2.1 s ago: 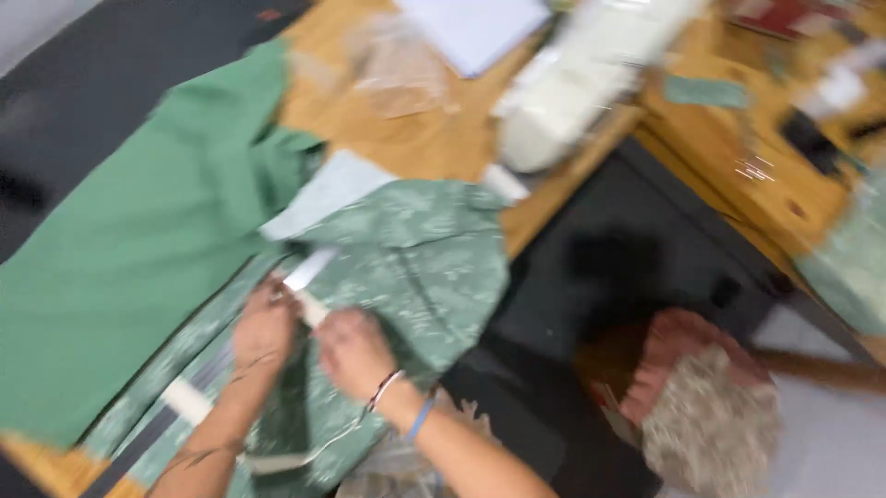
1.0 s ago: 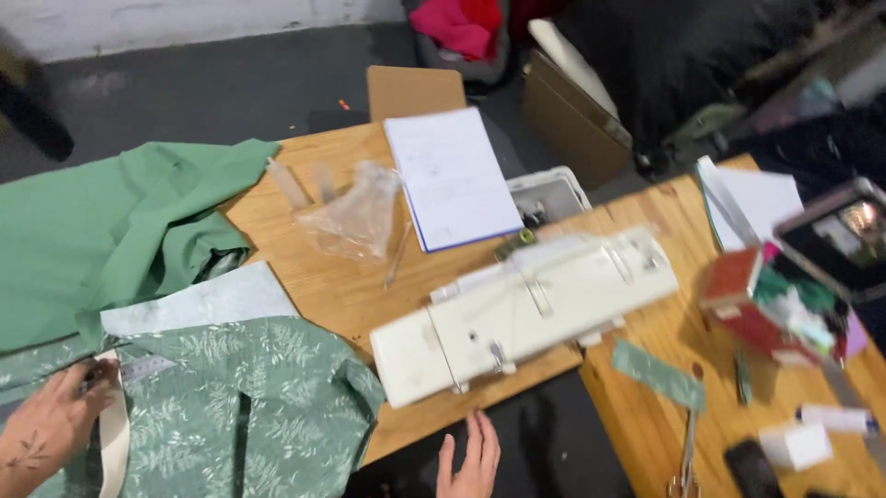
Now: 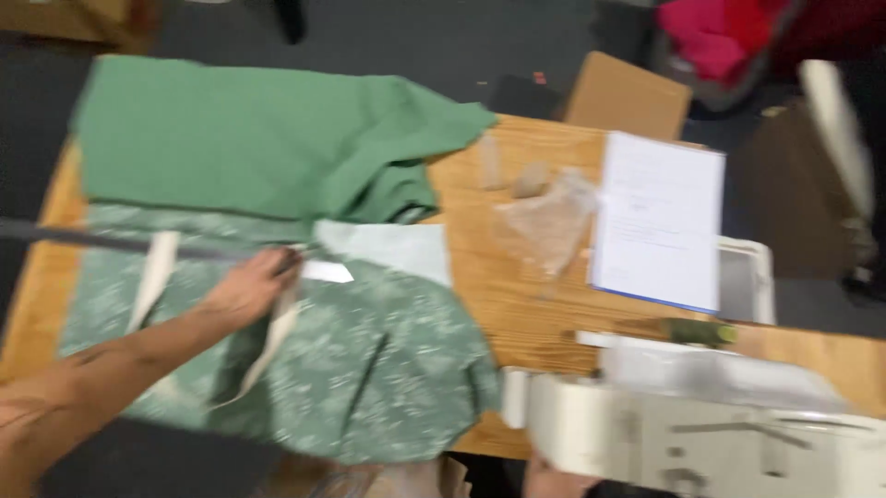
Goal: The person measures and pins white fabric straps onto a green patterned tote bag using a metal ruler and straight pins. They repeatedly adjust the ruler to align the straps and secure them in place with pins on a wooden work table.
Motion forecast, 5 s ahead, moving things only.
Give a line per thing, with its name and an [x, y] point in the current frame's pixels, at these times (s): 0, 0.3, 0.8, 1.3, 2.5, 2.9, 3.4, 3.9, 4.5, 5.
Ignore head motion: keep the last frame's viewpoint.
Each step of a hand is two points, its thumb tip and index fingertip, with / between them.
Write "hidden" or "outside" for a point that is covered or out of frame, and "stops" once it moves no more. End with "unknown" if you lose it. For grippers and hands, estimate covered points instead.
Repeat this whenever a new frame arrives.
white fabric strap: [260, 367] [257, 369] [246, 353] [236, 349] [251, 353] [253, 354] [245, 351] [249, 355] stops
green leaf-patterned tote bag: [305, 339] [305, 339] [305, 339] [305, 339] [286, 332] [276, 330] [266, 328] stops
left hand: [286, 283]/[302, 265] [278, 280]/[303, 253] [278, 278]/[289, 252] [272, 272]/[286, 250] [280, 281]/[289, 248] [280, 283]/[291, 250] [277, 277]/[288, 247] [281, 274]/[291, 250] [285, 264]/[291, 247] [282, 264]/[284, 261]
right hand: [534, 438]/[584, 424] [529, 453]/[562, 469] [292, 289]/[297, 263] [296, 285]/[296, 258] [306, 230]/[303, 224] [305, 224]/[301, 216] [288, 262]/[284, 249] [288, 272]/[289, 257] stops

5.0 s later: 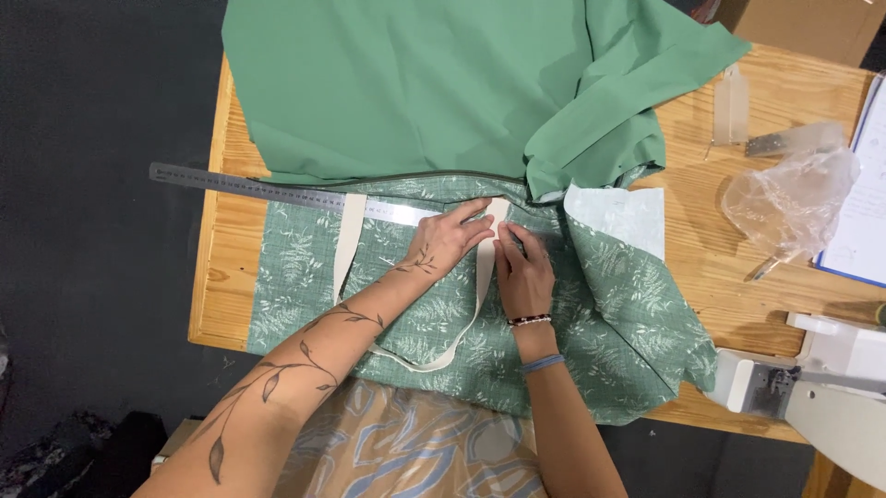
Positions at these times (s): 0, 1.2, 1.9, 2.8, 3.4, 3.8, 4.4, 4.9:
right hand: [495, 243]/[501, 224] [521, 241]/[514, 222] [522, 246]/[511, 228] [520, 251]/[503, 226] [521, 213]/[505, 196] [522, 215]/[507, 195] [515, 235]/[504, 206] [506, 232]/[505, 204]

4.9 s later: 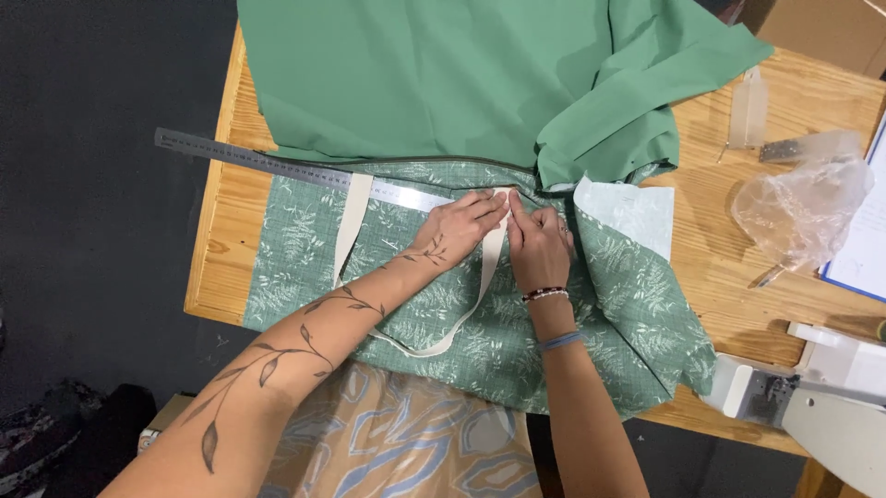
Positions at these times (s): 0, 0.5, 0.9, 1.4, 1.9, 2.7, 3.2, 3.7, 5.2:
left hand: [501, 222]/[502, 212] [505, 217]/[501, 211] [492, 214]/[478, 210] [484, 225]/[501, 208] [482, 223]/[501, 206] [467, 230]/[490, 214] [465, 226]/[486, 214] [490, 207]/[493, 195] [497, 204]/[516, 170]
right hand: [511, 222]/[512, 194] [407, 313]/[405, 302] [404, 297]/[401, 284] [409, 280]/[400, 273] [518, 208]/[524, 210] [526, 209]/[517, 205] [522, 215]/[518, 207] [517, 209]/[515, 208] [508, 205]/[529, 201]

